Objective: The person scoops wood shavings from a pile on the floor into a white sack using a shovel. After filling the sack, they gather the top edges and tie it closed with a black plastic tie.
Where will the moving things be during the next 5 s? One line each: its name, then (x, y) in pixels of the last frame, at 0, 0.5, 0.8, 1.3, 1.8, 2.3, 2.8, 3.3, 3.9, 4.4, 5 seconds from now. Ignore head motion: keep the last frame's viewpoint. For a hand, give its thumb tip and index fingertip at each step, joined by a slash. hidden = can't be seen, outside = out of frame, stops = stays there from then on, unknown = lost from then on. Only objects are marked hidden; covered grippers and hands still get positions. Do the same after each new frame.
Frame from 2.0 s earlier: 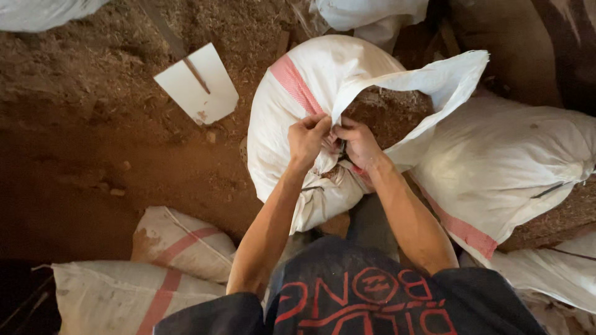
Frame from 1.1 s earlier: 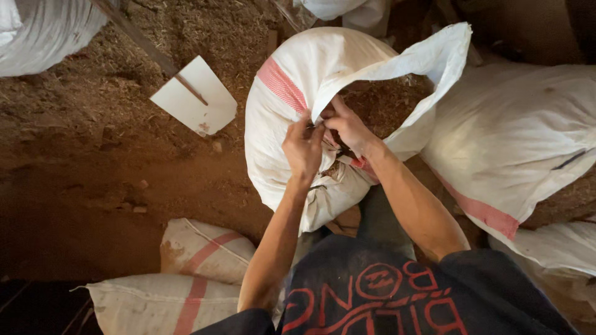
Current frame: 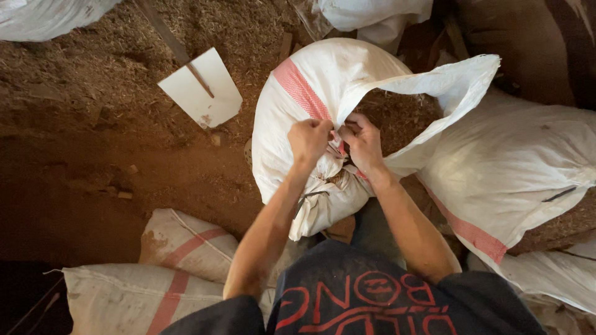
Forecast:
white woven sack with red stripe: (338, 130) (334, 132) (334, 135) (334, 142) (336, 139) (351, 146) (334, 134) (325, 131) (331, 140) (345, 164) (358, 197)
black plastic tie: (337, 135) (317, 109) (336, 117) (317, 96) (356, 100) (412, 157) (335, 93) (323, 46) (405, 178) (403, 178) (393, 197)
left hand: (325, 124)/(325, 131) (320, 124)/(314, 116) (336, 125)/(325, 112) (364, 190)/(356, 155) (369, 173)/(356, 136) (391, 170)/(376, 136) (370, 160)/(363, 147) (375, 156)/(370, 146) (363, 151)/(359, 143) (390, 116)/(375, 104) (380, 159)/(364, 140)
right hand: (341, 129)/(339, 120) (351, 127)/(358, 118) (341, 120)/(341, 120) (321, 103)/(324, 114) (365, 113)/(366, 124) (425, 159)/(419, 169) (348, 101)/(350, 114) (325, 58)/(323, 70) (443, 173)/(445, 190) (428, 156)/(434, 156) (410, 165)/(425, 166)

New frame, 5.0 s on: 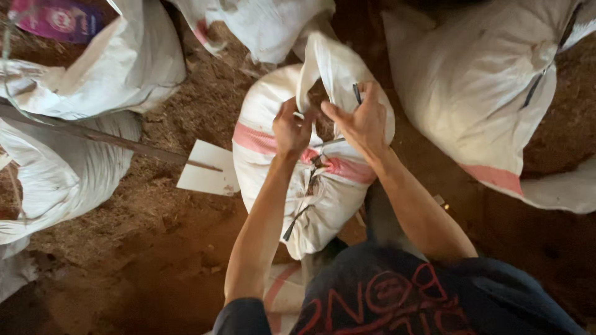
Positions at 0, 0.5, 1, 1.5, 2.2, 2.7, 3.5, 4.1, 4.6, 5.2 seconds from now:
white woven sack with red stripe: (311, 154) (309, 140) (320, 141) (312, 137) (306, 138) (306, 151) (329, 123) (331, 143) (324, 133) (322, 140)
black plastic tie: (340, 138) (355, 133) (369, 126) (358, 122) (349, 132) (341, 115) (329, 91) (341, 95) (343, 105) (346, 129)
left hand: (316, 110)/(295, 102) (335, 129)/(338, 104) (374, 104)/(320, 60) (312, 80)/(309, 73) (316, 60)/(319, 54) (350, 146)/(348, 138) (324, 128)/(321, 80) (354, 44)/(346, 62) (336, 38)/(341, 56) (385, 138)/(378, 133)
right hand: (333, 101)/(356, 94) (351, 105)/(354, 112) (404, 85)/(394, 102) (411, 93)/(397, 109) (413, 99)/(398, 117) (300, 41)/(300, 60) (273, 57)/(276, 72) (274, 91)/(281, 104) (360, 116)/(354, 135) (323, 71)/(330, 81)

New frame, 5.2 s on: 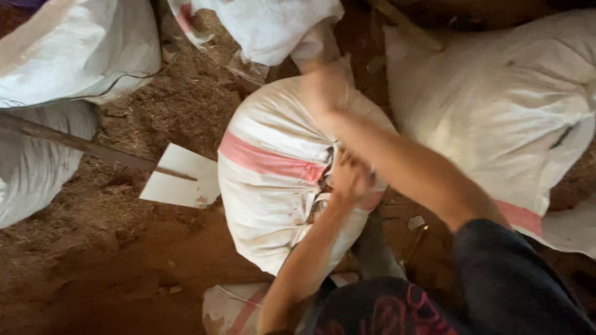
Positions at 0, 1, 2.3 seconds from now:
white woven sack with red stripe: (303, 169) (310, 156) (317, 152)
black plastic tie: (330, 158) hidden (327, 132)
left hand: (372, 166)/(365, 160) (348, 134)/(340, 104) (333, 119)/(330, 107)
right hand: (302, 93)/(310, 104) (253, 121)/(267, 125) (331, 129)/(339, 130)

